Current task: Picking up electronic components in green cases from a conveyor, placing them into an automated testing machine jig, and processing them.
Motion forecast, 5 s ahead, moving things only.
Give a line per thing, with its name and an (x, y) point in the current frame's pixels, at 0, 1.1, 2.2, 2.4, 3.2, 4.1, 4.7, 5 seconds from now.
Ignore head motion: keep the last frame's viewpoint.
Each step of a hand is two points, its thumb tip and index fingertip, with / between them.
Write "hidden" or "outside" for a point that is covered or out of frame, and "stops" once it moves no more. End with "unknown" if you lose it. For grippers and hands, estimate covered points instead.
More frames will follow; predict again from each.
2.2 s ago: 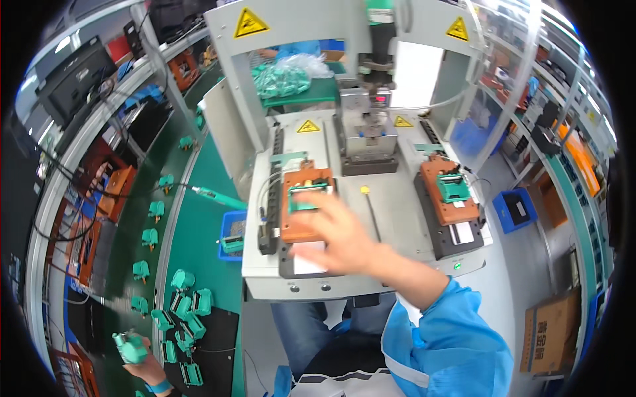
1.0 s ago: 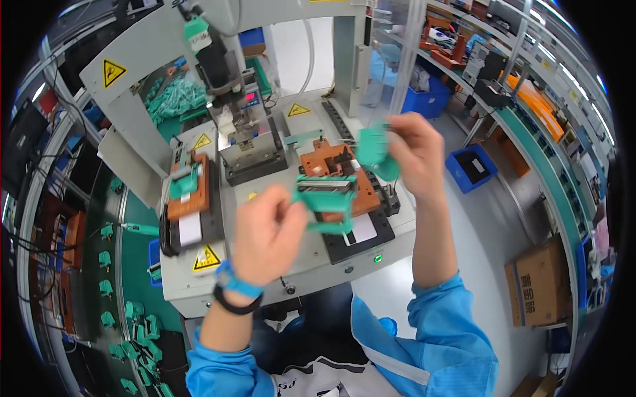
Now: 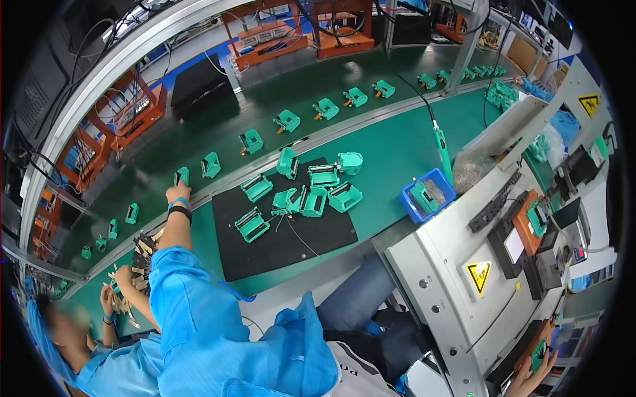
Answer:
green plastic component case: (538, 355) (561, 316) stops
green plastic component case: (538, 218) (538, 218) (538, 218) (538, 218) (538, 218) (369, 120) (180, 176) (166, 183)
green plastic component case: (211, 165) (379, 296) (453, 309) (457, 321) (488, 360) (514, 255) stops
left hand: (180, 179)/(180, 187) (419, 341)/(457, 328) (454, 286)/(476, 264) (453, 282)/(474, 255) (498, 246)/(490, 241) (302, 115)/(304, 129) (184, 180)/(182, 188) (221, 168)/(210, 172)
right hand: (533, 355)/(550, 348) (444, 329)/(457, 301) (492, 337)/(498, 332) (491, 341)/(498, 338) (499, 359)/(503, 355) (519, 247)/(522, 240) (516, 264)/(529, 244) (524, 283)/(538, 266)

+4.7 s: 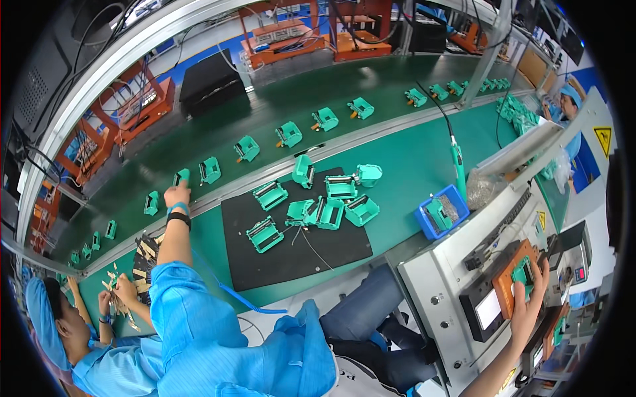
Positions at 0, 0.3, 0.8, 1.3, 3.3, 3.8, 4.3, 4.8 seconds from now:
green plastic component case: (558, 332) (558, 332) (558, 332) (558, 332) (521, 392) (485, 260) (196, 163) (169, 194)
green plastic component case: (182, 179) (168, 189) (168, 189) (168, 189) hidden hidden hidden hidden
green plastic component case: (523, 275) (544, 240) stops
green plastic component case: (210, 170) (210, 170) (404, 275) (448, 383) (536, 392) (533, 369) (532, 366) (539, 361)
left hand: (185, 181)/(183, 189) (226, 171)/(214, 174) (389, 301)/(394, 267) (437, 390)/(467, 389) (520, 370)/(515, 367) (376, 196)/(367, 210) (187, 166)/(192, 170) (203, 174)/(188, 175)
right hand: (522, 283)/(535, 265) (528, 301)/(543, 286) (488, 351)/(501, 314) (468, 374)/(471, 354) unknown

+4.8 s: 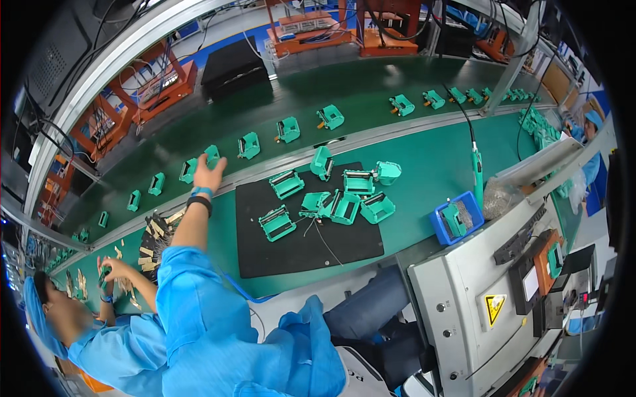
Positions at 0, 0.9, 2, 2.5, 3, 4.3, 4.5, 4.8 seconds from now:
green plastic component case: (555, 260) (555, 260) (555, 260) (555, 260) (433, 165) hidden hidden hidden
green plastic component case: (211, 156) (453, 372) (455, 371) (470, 376) (528, 288) stops
green plastic component case: (248, 145) (248, 145) hidden hidden hidden (208, 137) (259, 182) (439, 324)
left hand: (222, 159)/(207, 159) (440, 383)/(475, 382) (491, 319)/(515, 295) (521, 279)/(511, 272) (408, 151)/(398, 166) (199, 133)/(208, 125) (291, 152)/(297, 126) (420, 356)/(459, 350)
right hand: (532, 390)/(542, 383) (473, 366)/(478, 342) (477, 378)/(484, 372) (484, 378)/(494, 371) (537, 281)/(541, 268) (509, 324)/(537, 313) (471, 348)/(501, 335) (455, 369)/(477, 333)

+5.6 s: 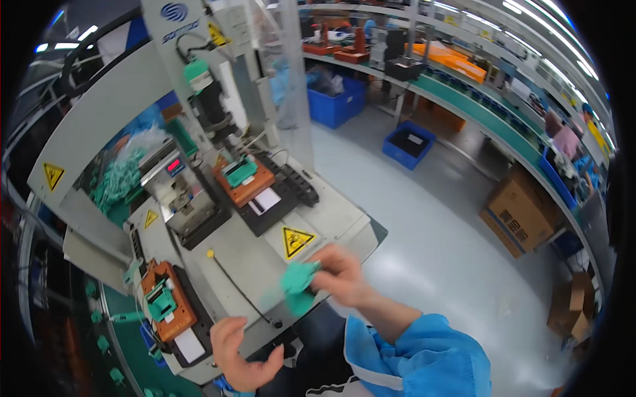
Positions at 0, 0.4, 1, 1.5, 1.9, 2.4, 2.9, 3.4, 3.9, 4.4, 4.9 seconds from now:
green plastic component case: (240, 172) (240, 172) (240, 172) (206, 360) hidden hidden hidden hidden hidden hidden hidden
green plastic component case: (298, 286) (362, 241) (367, 220) (277, 207) (278, 207) (268, 210) stops
green plastic component case: hidden hidden hidden hidden hidden outside outside outside outside (251, 371) (251, 314)
left hand: (281, 347)/(242, 328) (281, 282)/(256, 258) (268, 222)/(261, 234) (190, 370)/(197, 372) unknown
right hand: (313, 279)/(309, 267) (368, 225)/(364, 217) (373, 204)/(366, 195) (271, 198)/(261, 193) (270, 199)/(260, 193) (266, 207)/(264, 184) (235, 236)/(238, 212) (260, 213)/(252, 195) (220, 374)/(199, 352) (254, 352)/(242, 346) (256, 301)/(249, 293)

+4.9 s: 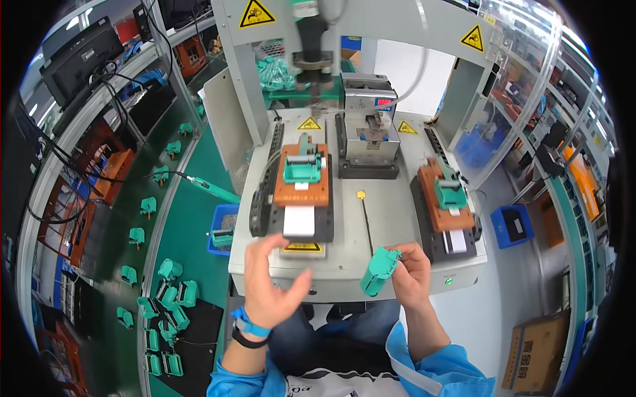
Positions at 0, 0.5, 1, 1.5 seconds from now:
green plastic component case: (302, 168) (302, 168) (203, 259) (116, 372)
green plastic component case: (380, 271) (384, 265) (304, 198) (305, 198)
left hand: (303, 272)/(282, 237) (285, 206)/(275, 214) (176, 268)/(177, 279) (119, 375)/(127, 378)
right hand: (393, 263)/(391, 252) (395, 253)/(393, 239) (297, 185)/(294, 175) (306, 209)/(297, 176)

